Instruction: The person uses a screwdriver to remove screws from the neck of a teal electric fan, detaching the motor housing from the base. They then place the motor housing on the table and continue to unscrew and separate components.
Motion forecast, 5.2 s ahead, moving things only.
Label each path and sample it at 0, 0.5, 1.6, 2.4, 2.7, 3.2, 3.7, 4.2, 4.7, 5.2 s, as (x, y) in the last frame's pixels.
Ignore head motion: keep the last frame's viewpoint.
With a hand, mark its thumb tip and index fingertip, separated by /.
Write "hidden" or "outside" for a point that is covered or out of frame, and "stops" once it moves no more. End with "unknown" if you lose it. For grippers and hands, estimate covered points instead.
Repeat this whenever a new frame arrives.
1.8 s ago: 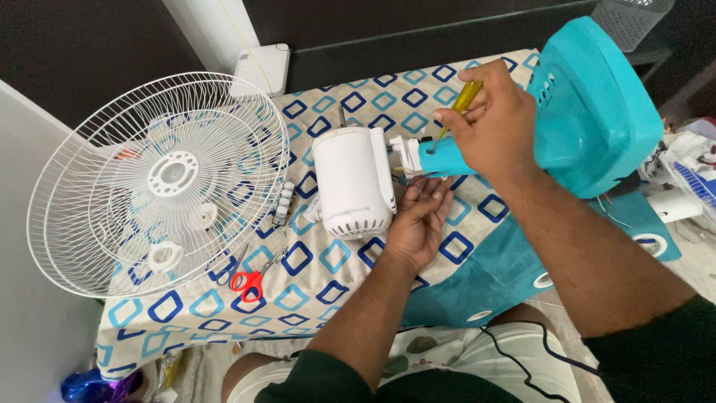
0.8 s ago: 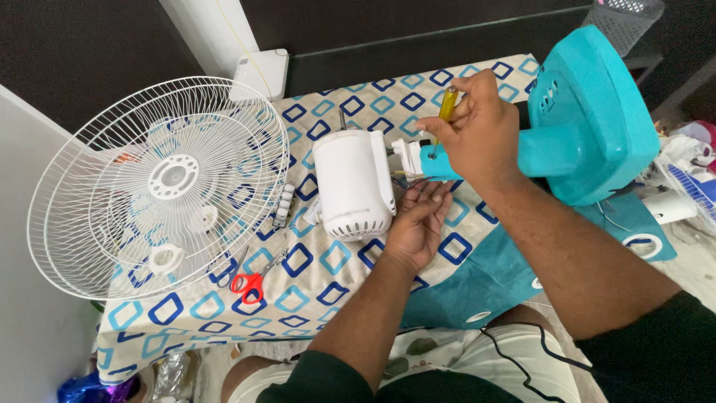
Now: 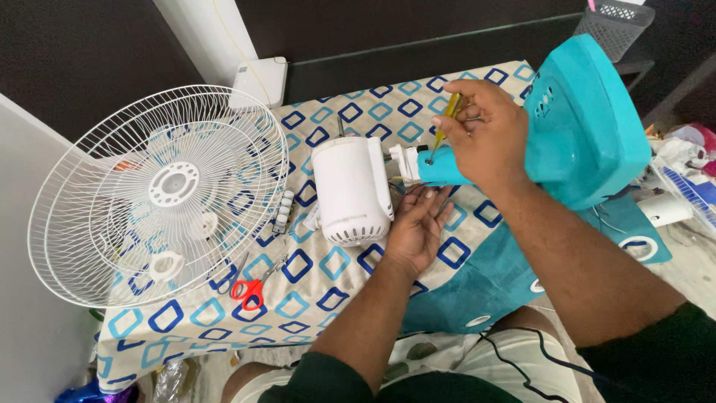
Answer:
left hand: (430, 195)/(428, 181) (426, 193)/(427, 181) (426, 197)/(423, 189) (421, 171)/(423, 171) (419, 168)/(418, 166) (417, 171)/(415, 167) (419, 172)/(412, 167) (419, 172)/(407, 168) (420, 172)/(410, 168) (420, 173)/(415, 168)
right hand: (434, 120)/(444, 86) (439, 117)/(444, 83) (439, 121)/(441, 83) (440, 121)/(453, 84) (436, 125)/(450, 95) (440, 119)/(456, 81) (440, 117)/(448, 93) (441, 119)/(452, 99) (445, 119)/(444, 94) (437, 127)/(446, 101)

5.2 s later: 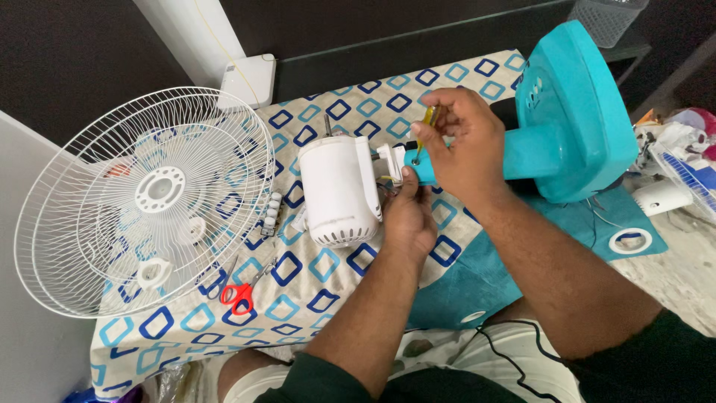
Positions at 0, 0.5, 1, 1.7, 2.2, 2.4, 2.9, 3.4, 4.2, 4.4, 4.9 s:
yellow-handled screwdriver: (428, 120) (428, 120) (429, 121) (424, 119) (439, 153) (431, 158) (457, 135) (491, 172) (480, 217) stops
left hand: (407, 171)/(403, 166) (407, 170)/(402, 166) (408, 169)/(399, 164) (411, 174)/(405, 167) (402, 169)/(419, 168) (399, 170)/(422, 180) (411, 176)/(422, 179) (443, 223)/(444, 201) (441, 223)/(449, 221) (429, 223)/(438, 213) (431, 227)/(438, 219)
right hand: (419, 125)/(426, 98) (430, 122)/(425, 89) (418, 124)/(424, 100) (422, 125)/(419, 95) (424, 164)/(427, 147) (416, 173)/(420, 158) (433, 131)/(439, 125) (466, 165)/(464, 165) (458, 217)/(457, 218) (453, 220)/(451, 213) (456, 228)/(452, 221)

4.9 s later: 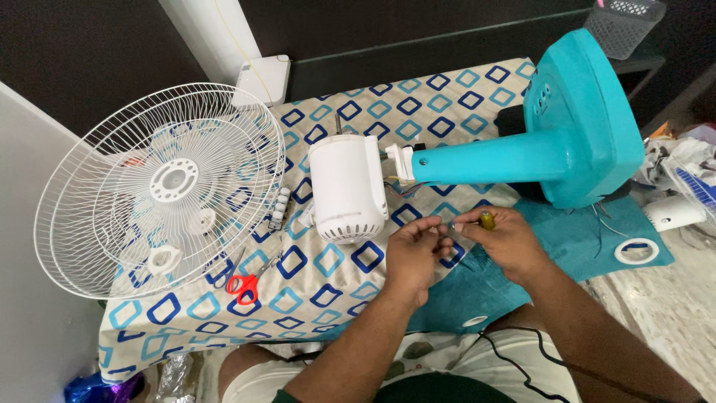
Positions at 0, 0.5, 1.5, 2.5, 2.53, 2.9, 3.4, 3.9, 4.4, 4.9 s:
yellow-handled screwdriver: (486, 221) (486, 225) (488, 219) (487, 221) (488, 221) (489, 188) (451, 164) (447, 171) stops
teal fan with white motor housing: (506, 158) (506, 158) (506, 158) (506, 158) (506, 158) (506, 158) (520, 147) stops
left hand: (436, 227)/(443, 220) (445, 222)/(454, 227) (410, 190)/(414, 184) (419, 184)/(420, 178) (419, 184)/(420, 179) (420, 187)/(423, 183) (425, 189)/(426, 183) (422, 185)/(422, 182) (424, 187)/(421, 182) (416, 190)/(418, 184)
right hand: (460, 230)/(456, 223) (459, 238)/(455, 220) (463, 219)/(462, 223) (463, 220)/(460, 223) (463, 220)/(461, 222) (475, 177)/(471, 169) (456, 192)/(444, 146) (448, 188)/(436, 148) stops

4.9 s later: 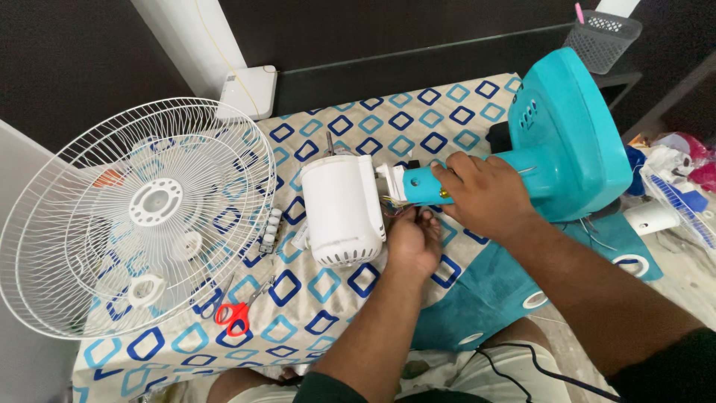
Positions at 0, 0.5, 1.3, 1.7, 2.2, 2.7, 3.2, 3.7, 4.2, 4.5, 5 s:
yellow-handled screwdriver: (445, 194) (446, 191) (446, 193) (460, 183) (437, 169) (434, 173) stops
right hand: (447, 209)/(436, 169) (445, 206)/(435, 168) (445, 202)/(438, 165) (453, 196)/(441, 165) (419, 179)/(424, 163) (418, 188)/(416, 171) (419, 193)/(439, 180) (420, 195)/(422, 178) (416, 184)/(434, 177) (420, 184)/(421, 173) (420, 183)/(422, 170)

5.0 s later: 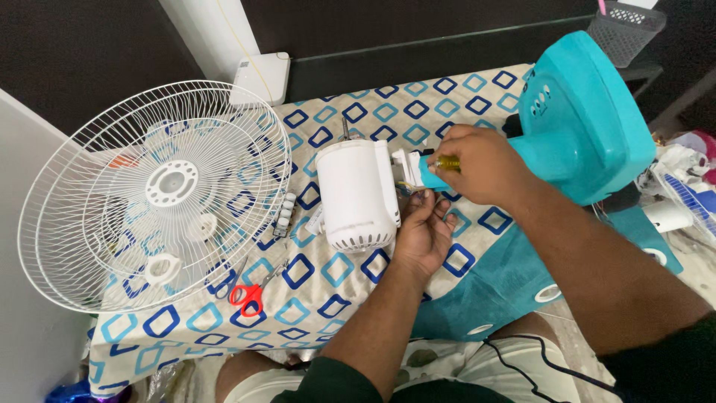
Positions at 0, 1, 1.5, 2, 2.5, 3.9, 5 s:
yellow-handled screwdriver: (446, 163) (451, 151) (462, 143) (450, 172) (450, 181) (455, 176) (503, 190)
right hand: (434, 172)/(437, 159) (434, 169)/(435, 150) (440, 147)/(444, 142) (435, 192)/(435, 168) (433, 193)/(442, 180) (440, 192)/(439, 174) (475, 184)/(482, 183)

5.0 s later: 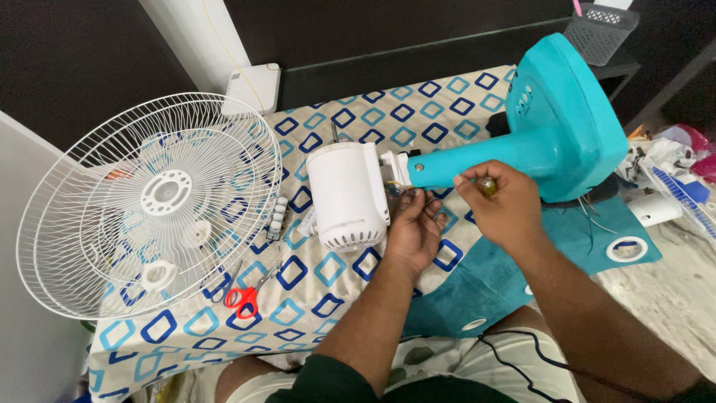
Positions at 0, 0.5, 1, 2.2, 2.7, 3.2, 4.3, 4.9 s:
yellow-handled screwdriver: (487, 186) (485, 211) (440, 230) (438, 233) (431, 230) (424, 209) (426, 197) (424, 195)
teal fan with white motor housing: (503, 152) (503, 152) (503, 152) (499, 160) (498, 150) (495, 153) (482, 139) (478, 136)
left hand: (419, 192)/(420, 192) (455, 223)/(445, 206) (355, 203)/(336, 183) (408, 181)/(414, 158) (412, 192)/(412, 158) (408, 197)/(410, 154) (412, 194)/(408, 148) (411, 191)/(408, 141)
right hand: (460, 181)/(467, 180) (506, 190)/(491, 197) (455, 244)/(446, 230) (433, 239)/(425, 232) (427, 235)/(424, 230) (423, 220)/(426, 209) (422, 205)/(420, 203) (428, 201)/(419, 203)

